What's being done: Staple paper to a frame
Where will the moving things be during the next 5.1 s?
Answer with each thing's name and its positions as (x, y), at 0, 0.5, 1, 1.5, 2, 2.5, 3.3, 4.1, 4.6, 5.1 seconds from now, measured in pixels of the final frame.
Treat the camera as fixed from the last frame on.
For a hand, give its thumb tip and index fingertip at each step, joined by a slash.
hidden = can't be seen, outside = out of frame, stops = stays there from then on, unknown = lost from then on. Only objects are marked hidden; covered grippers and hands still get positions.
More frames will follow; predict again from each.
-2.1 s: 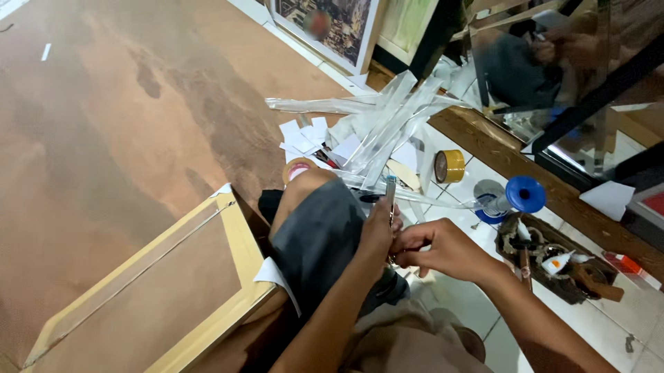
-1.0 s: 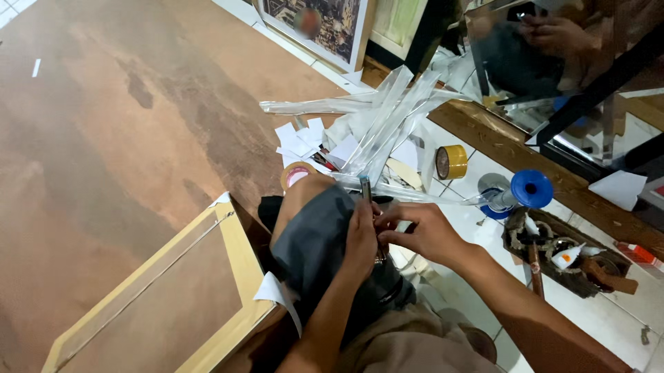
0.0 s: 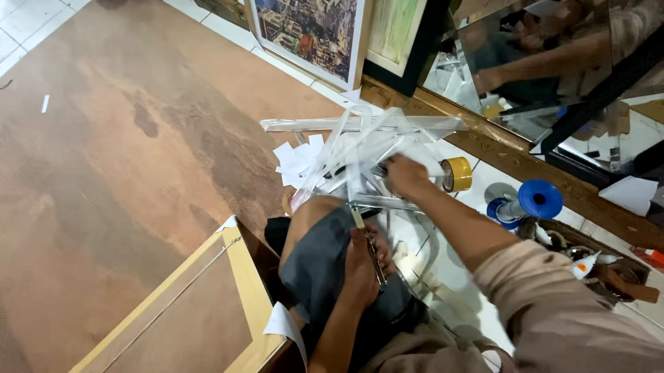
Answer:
right hand: (389, 179)/(384, 171) (401, 177)/(396, 176) (393, 192)/(399, 185) (403, 162)/(402, 160) (395, 167)/(391, 163) (398, 163)/(389, 163) (393, 136)/(397, 140) (411, 169)/(415, 164) (432, 196)/(412, 188) (412, 171)/(402, 165)

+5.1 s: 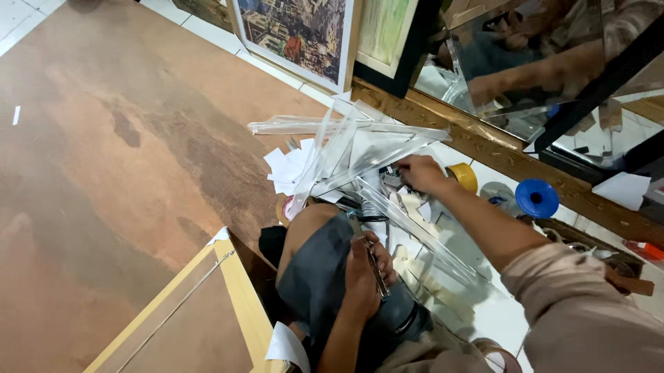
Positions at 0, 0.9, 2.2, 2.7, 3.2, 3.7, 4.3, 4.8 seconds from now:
white cloth bag of hardware: (379, 153) (379, 153) (382, 149) (383, 145) (386, 140) (387, 144) (401, 148) (401, 148)
right hand: (405, 173)/(395, 167) (432, 190)/(421, 184) (417, 166)/(400, 157) (412, 166)/(410, 167) (403, 152)/(404, 151) (419, 183)/(412, 174) (411, 180)/(399, 172) (405, 191)/(401, 182)

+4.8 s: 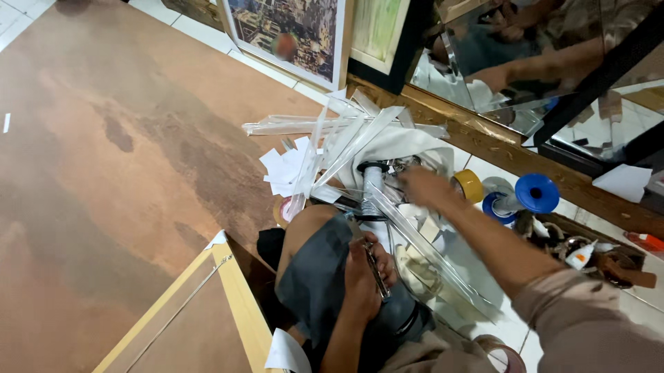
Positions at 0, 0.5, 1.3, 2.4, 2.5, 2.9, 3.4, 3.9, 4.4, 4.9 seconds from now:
white cloth bag of hardware: (396, 145) (396, 145) (396, 145) (396, 145) (396, 145) (396, 145) (396, 145) (381, 148) (368, 155) (366, 142)
long clear plastic strip: (427, 249) (426, 249) (434, 269) (450, 264) stops
black spool of white string: (371, 189) (371, 189) (371, 189) (371, 189) (371, 189) (371, 189) (359, 202) (373, 201) stops
right hand: (402, 190)/(398, 180) (408, 203)/(400, 189) (405, 233)/(404, 230) (394, 203)/(397, 195) (393, 209)/(398, 192) (411, 220)/(408, 214) (367, 208)/(363, 199) (414, 167)/(408, 161) (360, 140)/(356, 141) (368, 163)/(369, 149)

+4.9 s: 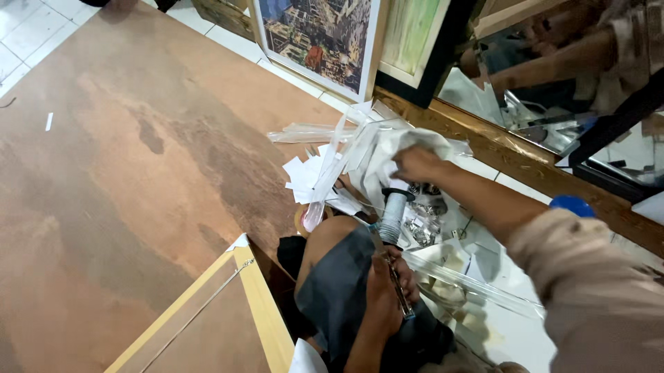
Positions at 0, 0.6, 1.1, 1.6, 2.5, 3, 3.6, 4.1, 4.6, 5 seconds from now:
metal stapler with blue tip: (392, 275) (393, 275) (395, 274) (394, 275) (397, 271) (395, 271) (391, 262) (389, 238) (385, 240) (386, 243)
white cloth bag of hardware: (389, 155) (387, 161) (396, 155) (402, 159) (410, 158) stops
left hand: (374, 257)/(399, 254) (375, 257)/(400, 255) (377, 255)/(401, 257) (375, 258)/(400, 255) (377, 256)/(402, 251) (378, 259)/(403, 252) (380, 250)/(400, 253) (383, 225)/(390, 225) (369, 235)/(390, 234) (368, 236)/(391, 237)
right hand: (389, 176)/(391, 162) (392, 143)/(387, 154) (422, 171)/(416, 173) (427, 155)/(434, 154) (441, 173)/(446, 171) (453, 198)/(437, 191) (450, 197)/(449, 193) (443, 207)/(445, 201) (407, 267)/(406, 259) (416, 270)/(406, 257)

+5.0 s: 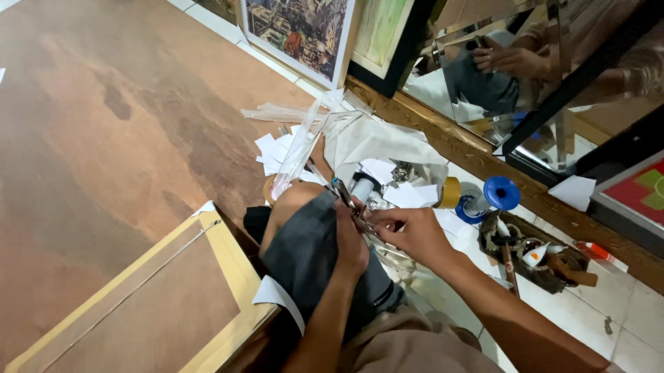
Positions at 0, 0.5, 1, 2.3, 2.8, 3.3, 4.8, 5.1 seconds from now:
metal stapler with blue tip: (353, 207) (353, 208) (354, 207) (358, 210) (361, 214) (363, 214) (293, 279) (245, 253)
wooden picture frame with hanging string: (145, 303) (145, 303) (145, 303) (145, 303) (145, 303) (145, 303) outside outside
white paper corner strip: (276, 296) (276, 296) (276, 296) (276, 296) (276, 296) (276, 296) (282, 315) (242, 303)
left hand: (336, 203)/(357, 206) (339, 202)/(360, 204) (340, 203)/(363, 206) (339, 203)/(360, 206) (341, 200)/(364, 205) (346, 202)/(370, 205) outside/(203, 355) outside/(86, 329)
right hand: (378, 227)/(370, 216) (376, 223)/(369, 216) (374, 225)/(367, 218) (377, 223)/(368, 217) (390, 215)/(382, 209) (379, 222)/(377, 219) (278, 298)/(262, 291) (202, 271)/(186, 255)

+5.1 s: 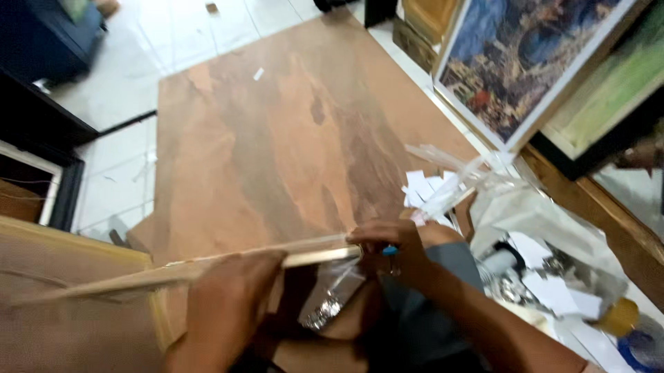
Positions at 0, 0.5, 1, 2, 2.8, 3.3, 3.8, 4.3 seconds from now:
metal stapler with blue tip: (392, 259) (374, 201) (366, 264) (353, 316) (379, 221) (377, 164) (342, 158) (355, 198)
wooden picture frame with hanging string: (197, 271) (193, 242) (221, 282) (213, 297) (189, 246) (222, 207) (217, 209) (185, 240)
white paper corner strip: (372, 295) (335, 237) (342, 317) (338, 347) (338, 237) (331, 164) (327, 155) (332, 223)
left hand: (273, 281)/(284, 254) (331, 231)/(321, 206) (325, 322)/(339, 291) (310, 334)/(333, 316) (325, 236)/(303, 239) (321, 162)/(308, 161) (316, 150)/(303, 133) (323, 228)/(320, 217)
right hand: (358, 256)/(352, 239) (344, 216)/(354, 186) (364, 286)/(357, 244) (351, 327)/(337, 300) (357, 231)/(350, 217) (340, 155)/(348, 157) (322, 159)/(317, 139) (336, 241)/(332, 171)

